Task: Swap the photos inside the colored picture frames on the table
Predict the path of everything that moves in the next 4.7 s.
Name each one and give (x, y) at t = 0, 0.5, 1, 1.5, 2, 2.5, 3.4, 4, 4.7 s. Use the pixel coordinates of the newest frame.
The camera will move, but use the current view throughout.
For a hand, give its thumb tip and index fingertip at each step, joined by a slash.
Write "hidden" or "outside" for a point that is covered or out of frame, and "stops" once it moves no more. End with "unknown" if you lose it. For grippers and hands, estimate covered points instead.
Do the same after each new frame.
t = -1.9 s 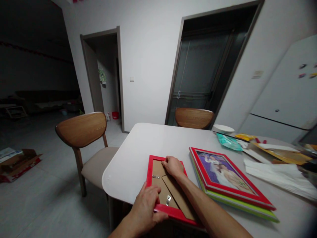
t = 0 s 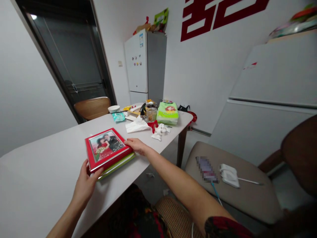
red picture frame (red-dress couple photo): (107, 148) (75, 154) (54, 157) hidden hidden outside outside (65, 225) (65, 225)
brown backing board with stand: hidden hidden hidden hidden hidden hidden (31, 222) (76, 216) (76, 216)
photo of couple in red dress and dark suit: (106, 145) (76, 152) (58, 154) (37, 165) outside (11, 180) hidden hidden hidden
red picture frame with purple wedding photo: (109, 156) (77, 163) (61, 164) (45, 169) stops
lime green picture frame: (111, 161) (79, 167) (63, 168) (51, 177) stops
right hand: (122, 141)/(121, 143) (92, 151)/(94, 149) (79, 146)/(83, 144) outside (31, 151)/(36, 171) (13, 163)/(34, 174) (56, 172)/(60, 164) (95, 187)/(92, 175) (91, 191)/(91, 190)

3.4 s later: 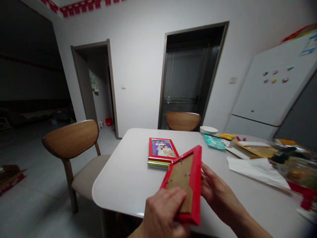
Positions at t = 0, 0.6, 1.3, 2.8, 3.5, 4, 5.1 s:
red picture frame (red-dress couple photo): (182, 184) (174, 200) (171, 199) (169, 200) (168, 201) (168, 199) (173, 199)
brown backing board with stand: (180, 183) (174, 200) (171, 199) (169, 200) (168, 201) (168, 199) (141, 181)
left hand: (186, 216)/(190, 193) outside (155, 201)/(154, 182) (153, 201)/(153, 182) (152, 201)/(153, 182) (153, 200)/(152, 182) (129, 174)/(129, 177)
right hand: (199, 164)/(189, 156) (191, 193)/(186, 179) (185, 192)/(181, 190) (170, 214)/(164, 210) (166, 180)/(162, 173) (175, 212)/(172, 197) (177, 236)/(168, 206)

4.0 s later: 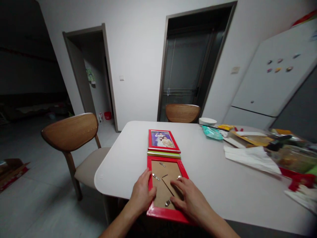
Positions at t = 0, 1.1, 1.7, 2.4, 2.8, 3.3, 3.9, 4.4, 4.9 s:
red picture frame (red-dress couple photo): (167, 186) (172, 185) (172, 185) (180, 186) (178, 187) (176, 189) (173, 186) stops
brown backing board with stand: (167, 185) (141, 169) (130, 175) (127, 174) stops
photo of couple in red dress and dark suit: hidden (172, 185) (172, 185) (176, 179) (149, 177) (149, 184) (147, 162) (176, 178) (175, 185)
left hand: (153, 187)/(152, 171) (129, 164)/(130, 167) (132, 176)/(131, 164) (194, 219)/(181, 177) (142, 184)/(139, 167) (137, 197)/(135, 181) (135, 178)/(138, 168) (161, 187)/(157, 175) (167, 230)/(169, 201)
right hand: (174, 196)/(170, 184) (175, 216)/(167, 192) (184, 187)/(179, 179) (190, 173)/(182, 163) (193, 177)/(186, 170) (193, 180)/(191, 173) (184, 178)/(178, 172) (187, 172)/(185, 167) (184, 173)/(176, 164)

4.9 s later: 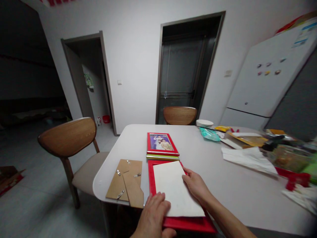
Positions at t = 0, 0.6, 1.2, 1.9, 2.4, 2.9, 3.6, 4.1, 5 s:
red picture frame (red-dress couple photo): (173, 190) (173, 190) (173, 190) (173, 190) (173, 190) (173, 190) (167, 188) (169, 191) (162, 190)
brown backing board with stand: (127, 180) (127, 180) (127, 180) (126, 182) (131, 181) (155, 186) (166, 188) (167, 191) (160, 190)
left hand: (168, 237)/(170, 206) (166, 232)/(173, 208) (164, 232)/(173, 217) (119, 205)/(122, 185) (123, 198)/(127, 183) (157, 211)/(150, 183) (168, 235)/(161, 202) (163, 230)/(164, 216) (150, 216)/(150, 204)
right hand: (184, 176)/(175, 167) (181, 177)/(179, 173) (178, 180)/(175, 174) (138, 195)/(138, 185) (132, 202)/(134, 182) (177, 204)/(166, 183) (187, 209)/(177, 196) (186, 197)/(185, 184) (180, 187)/(179, 176)

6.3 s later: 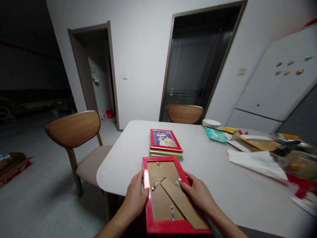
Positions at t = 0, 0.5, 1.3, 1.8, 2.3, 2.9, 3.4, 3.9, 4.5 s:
red picture frame (red-dress couple photo): (167, 191) (168, 188) (169, 185) (170, 185) (169, 185) (168, 184) (168, 185) (170, 187) (171, 190)
brown backing board with stand: (167, 190) (168, 187) (169, 184) (170, 184) (169, 184) (168, 182) (169, 185) (170, 187) (171, 189)
left hand: (147, 187)/(147, 171) (169, 237)/(166, 199) (165, 226)/(163, 208) (167, 222)/(163, 206) (165, 224)/(162, 209) (165, 223)/(163, 207) (166, 225)/(165, 206) (167, 228)/(165, 206) (168, 237)/(168, 205)
right hand: (182, 180)/(178, 170) (181, 180)/(177, 179) (179, 193)/(173, 185) (175, 216)/(167, 204) (169, 203)/(165, 205) (166, 194)/(162, 196) (156, 177)/(155, 180) (160, 167)/(160, 169) (166, 159)/(166, 163)

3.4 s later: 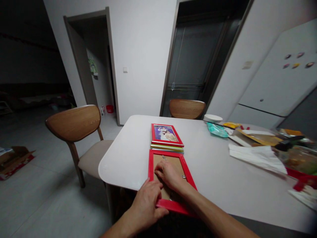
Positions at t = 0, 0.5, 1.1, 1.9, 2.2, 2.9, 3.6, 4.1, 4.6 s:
red picture frame (red-dress couple photo): (170, 178) (172, 180) (173, 183) (177, 166) (213, 175) (225, 173) stops
photo of couple in red dress and dark suit: hidden hidden hidden (179, 162) (213, 174) (225, 172) stops
red picture frame with purple wedding photo: (166, 134) (166, 134) (166, 134) (166, 134) (166, 134) (166, 134) (168, 132) (179, 150) (169, 176)
left hand: (167, 216)/(166, 198) (168, 218)/(166, 198) (169, 227)/(169, 197) (176, 174)/(164, 158) (200, 193)/(189, 169) (211, 194)/(207, 179) (161, 145)/(159, 140) (176, 148)/(169, 138) (155, 173)/(150, 156)
right hand: (157, 170)/(156, 174) (161, 161)/(161, 163) (167, 153)/(167, 158) (183, 168)/(183, 159) (224, 168)/(225, 161) (235, 167)/(231, 162) (184, 134)/(182, 134) (187, 158)/(189, 144) (157, 201)/(146, 189)

